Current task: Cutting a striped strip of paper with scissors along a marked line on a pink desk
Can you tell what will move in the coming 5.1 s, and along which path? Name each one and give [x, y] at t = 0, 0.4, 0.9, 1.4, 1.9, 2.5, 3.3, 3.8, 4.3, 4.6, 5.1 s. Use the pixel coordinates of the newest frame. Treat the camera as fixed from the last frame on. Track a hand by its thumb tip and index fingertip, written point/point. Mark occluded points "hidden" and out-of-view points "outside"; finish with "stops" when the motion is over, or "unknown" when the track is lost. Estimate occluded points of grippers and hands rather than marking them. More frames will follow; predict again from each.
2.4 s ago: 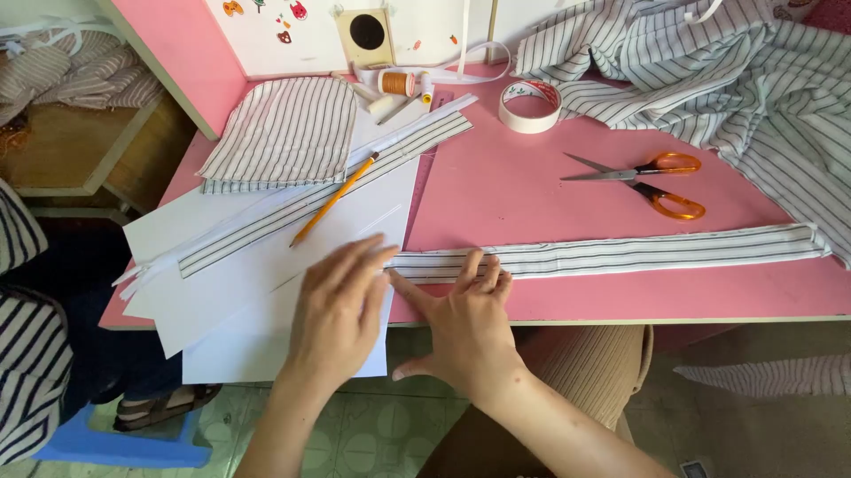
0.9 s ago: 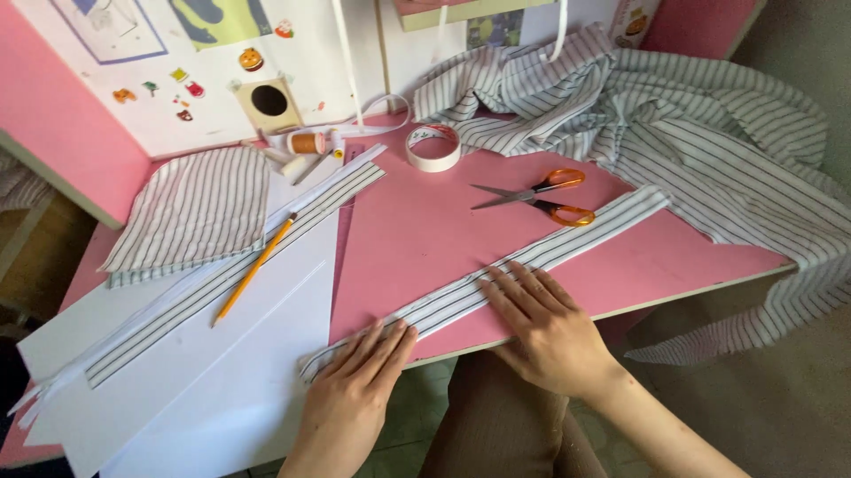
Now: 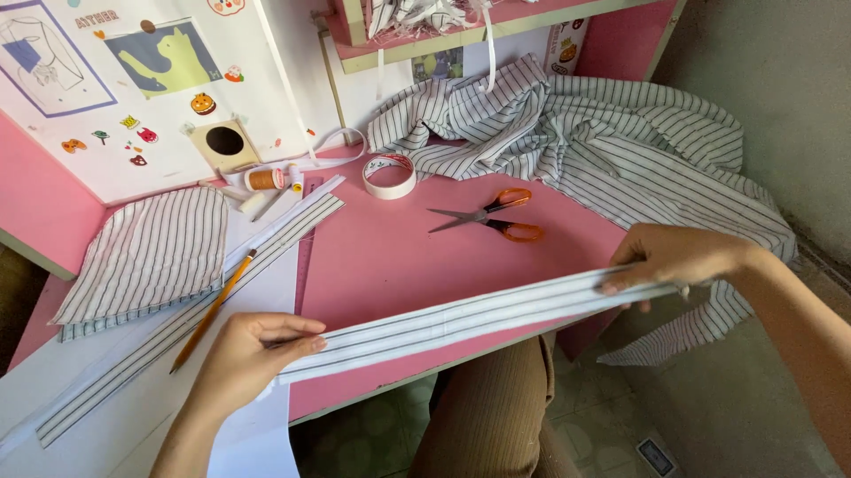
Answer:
long striped fabric strip: [465, 319] [458, 301] [481, 295] [466, 299] [459, 301] [466, 310] [412, 295] [411, 238] [359, 262] [354, 289] [293, 321]
left hand: [323, 344]/[325, 329] [471, 330]/[437, 275] [478, 353]/[438, 290] [497, 346]/[446, 291] [340, 365]/[293, 324] [377, 356]/[377, 342] [275, 344]/[284, 347] [193, 282]/[221, 284] [123, 280]/[128, 308] [294, 269]/[291, 234] [456, 277]/[434, 278]
right hand: [602, 294]/[617, 307] [474, 327]/[474, 262] [600, 288]/[606, 233] [484, 326]/[480, 275] [487, 324]/[482, 277] [501, 309]/[492, 280] [552, 256]/[542, 257] [622, 186]/[606, 180] [540, 260]/[531, 265] [517, 261]/[509, 257] [503, 262]/[497, 256]

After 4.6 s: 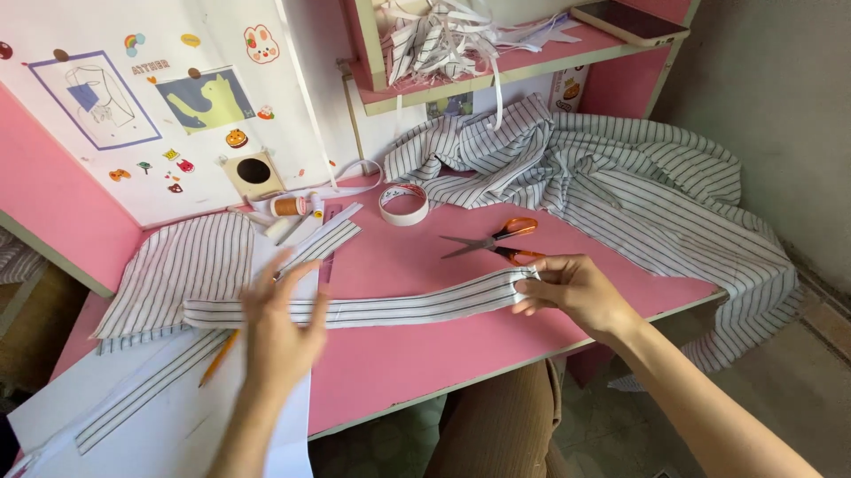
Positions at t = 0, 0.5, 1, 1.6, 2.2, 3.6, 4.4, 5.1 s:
long striped fabric strip: [372, 312] [315, 341] [271, 326] [264, 268] [338, 312] [267, 336] stops
orange-handled scissors: [488, 243] [488, 243] [491, 245] [449, 208] [455, 208] [416, 258] stops
left hand: [319, 294]/[318, 262] [465, 303]/[446, 303] [418, 265]/[413, 258] [428, 248]/[406, 243] [397, 235]/[402, 240] [386, 242]/[371, 199] [384, 242]/[369, 197] [387, 245]/[375, 200]
right hand: [522, 289]/[515, 285] [509, 289]/[504, 284] [512, 260]/[504, 238] [426, 248]/[442, 226] [436, 223]/[437, 213] [415, 290]/[414, 278] [416, 291]/[420, 283] [416, 285]/[418, 284]

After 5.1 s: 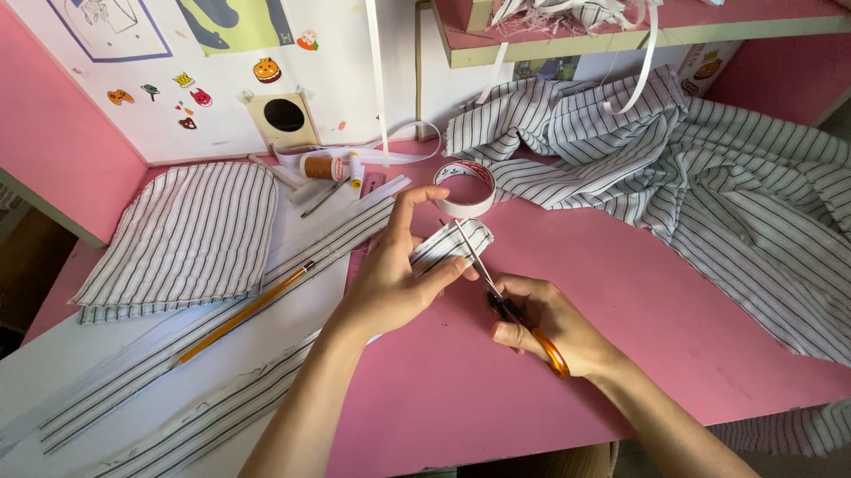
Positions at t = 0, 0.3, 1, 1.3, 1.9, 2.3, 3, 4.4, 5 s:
long striped fabric strip: [273, 385] [273, 384] [291, 384] [294, 386] [271, 389] [270, 385] [277, 377] stops
orange-handled scissors: [495, 292] [505, 274] [584, 238] [599, 231] [495, 288] [497, 287] [497, 294] stops
left hand: [457, 270]/[450, 199] [463, 267]/[454, 215] [498, 273]/[481, 302] [492, 270]/[479, 302] [458, 245]/[461, 204] [463, 256]/[456, 195] [474, 257]/[461, 185] [469, 262]/[458, 203] [467, 262]/[456, 199]
right hand: [486, 328]/[483, 318] [495, 302]/[491, 311] [523, 264]/[547, 240] [544, 241]/[561, 230] [499, 324]/[478, 318] [491, 325]/[488, 318] [482, 327]/[490, 318] [475, 322]/[494, 321] [476, 323]/[502, 324]

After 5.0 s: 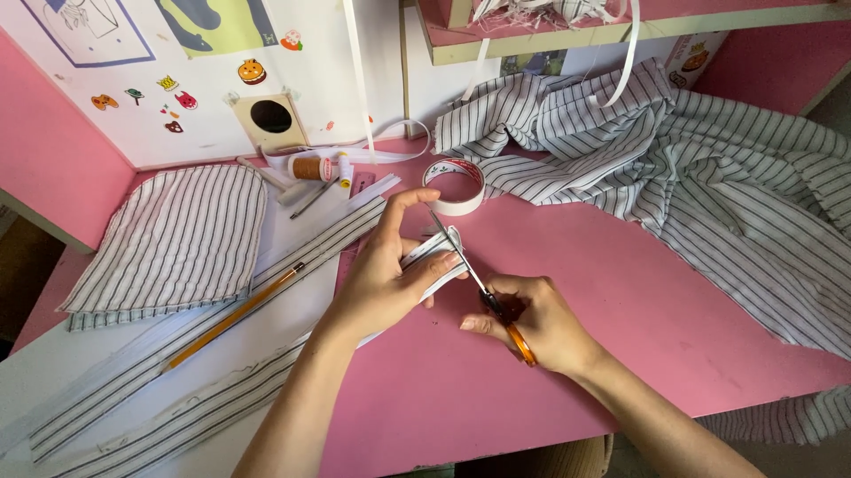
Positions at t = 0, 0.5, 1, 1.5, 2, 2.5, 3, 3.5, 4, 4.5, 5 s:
long striped fabric strip: [259, 380] [266, 374] [265, 375] [277, 361] [267, 366] [249, 364] [262, 360] [265, 357] [266, 356] [255, 360] [275, 372]
orange-handled scissors: [485, 292] [485, 290] [514, 253] [543, 235] [573, 226] [492, 292] [488, 284] [485, 284] [487, 286] [515, 246] [549, 230]
small striped fabric offcut: hidden hidden [474, 225] [519, 286] [498, 257] [440, 221] [478, 242] [488, 249] [471, 247] [512, 238] [512, 238]
left hand: [452, 260]/[440, 197] [460, 272]/[449, 201] [468, 274]/[437, 178] [489, 320]/[489, 214] [468, 266]/[467, 263] [417, 223]/[421, 214] [447, 257]/[431, 194] [460, 261]/[440, 193] [458, 260]/[440, 198] [455, 272]/[454, 228] [481, 288]/[486, 275]
right hand: [464, 321]/[491, 321] [467, 321]/[478, 324] [486, 277]/[485, 271] [499, 288]/[512, 253] [528, 238]/[547, 229] [477, 323]/[487, 322] [472, 309]/[486, 322] [465, 307]/[489, 315] [463, 306]/[493, 313] [538, 238]/[489, 255] [504, 278]/[515, 244]

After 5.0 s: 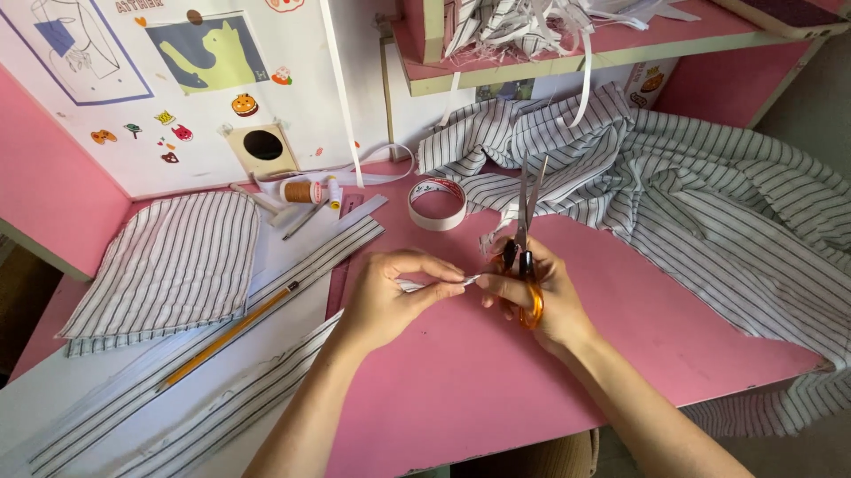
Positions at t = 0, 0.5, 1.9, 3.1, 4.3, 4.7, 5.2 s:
long striped fabric strip: [273, 380] [279, 383] [308, 351] [352, 352] [340, 366] stops
orange-handled scissors: [521, 239] [511, 242] [513, 231] [471, 291] [467, 296] [466, 295] [491, 255]
left hand: [461, 293]/[465, 281] [465, 281]/[469, 276] [470, 272]/[478, 268] [426, 261]/[423, 283] [433, 267]/[430, 281] stops
right hand: [483, 284]/[492, 253] [480, 292]/[487, 259] [482, 262]/[483, 252] [455, 320]/[454, 304] [452, 326]/[457, 306] [447, 328]/[461, 303] [479, 266]/[482, 289]

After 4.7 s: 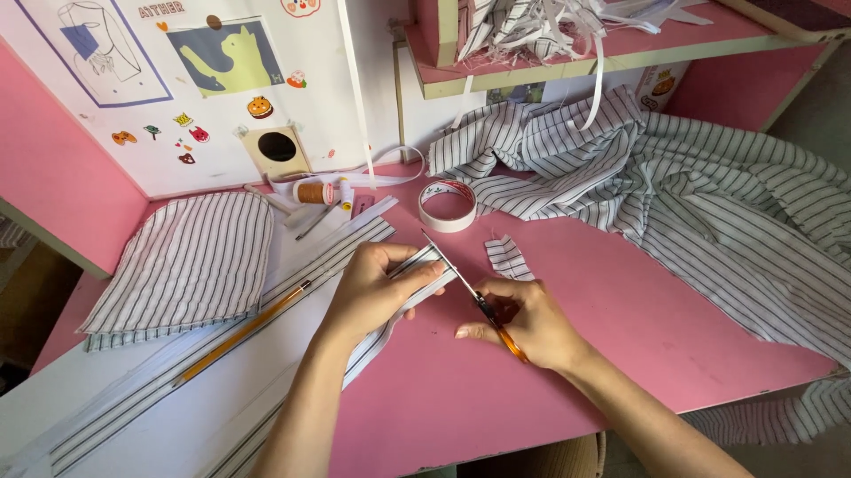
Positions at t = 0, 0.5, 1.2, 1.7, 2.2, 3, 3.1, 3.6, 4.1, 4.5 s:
long striped fabric strip: [354, 361] [356, 365] [482, 331] [324, 313] [302, 360] [265, 347] [262, 348] [268, 359] stops
orange-handled scissors: [476, 296] [502, 256] [524, 254] [492, 278] [474, 301] [511, 237] [530, 216] [476, 286] stops
left hand: [445, 269]/[441, 283] [441, 270]/[440, 278] [468, 174]/[457, 154] [94, 242]/[54, 231] [463, 390]/[422, 294] [438, 305]/[423, 323] [426, 279]/[417, 300] [419, 241]/[423, 253] [436, 250]/[440, 267] [434, 254]/[437, 263]
right hand: [458, 329]/[471, 304] [490, 268]/[492, 290] [469, 291]/[479, 256] [474, 346]/[476, 308] [462, 364]/[448, 327] [501, 278]/[498, 253] [505, 263]/[508, 229] [468, 317]/[502, 312] [456, 318]/[477, 311] [450, 316]/[485, 311]

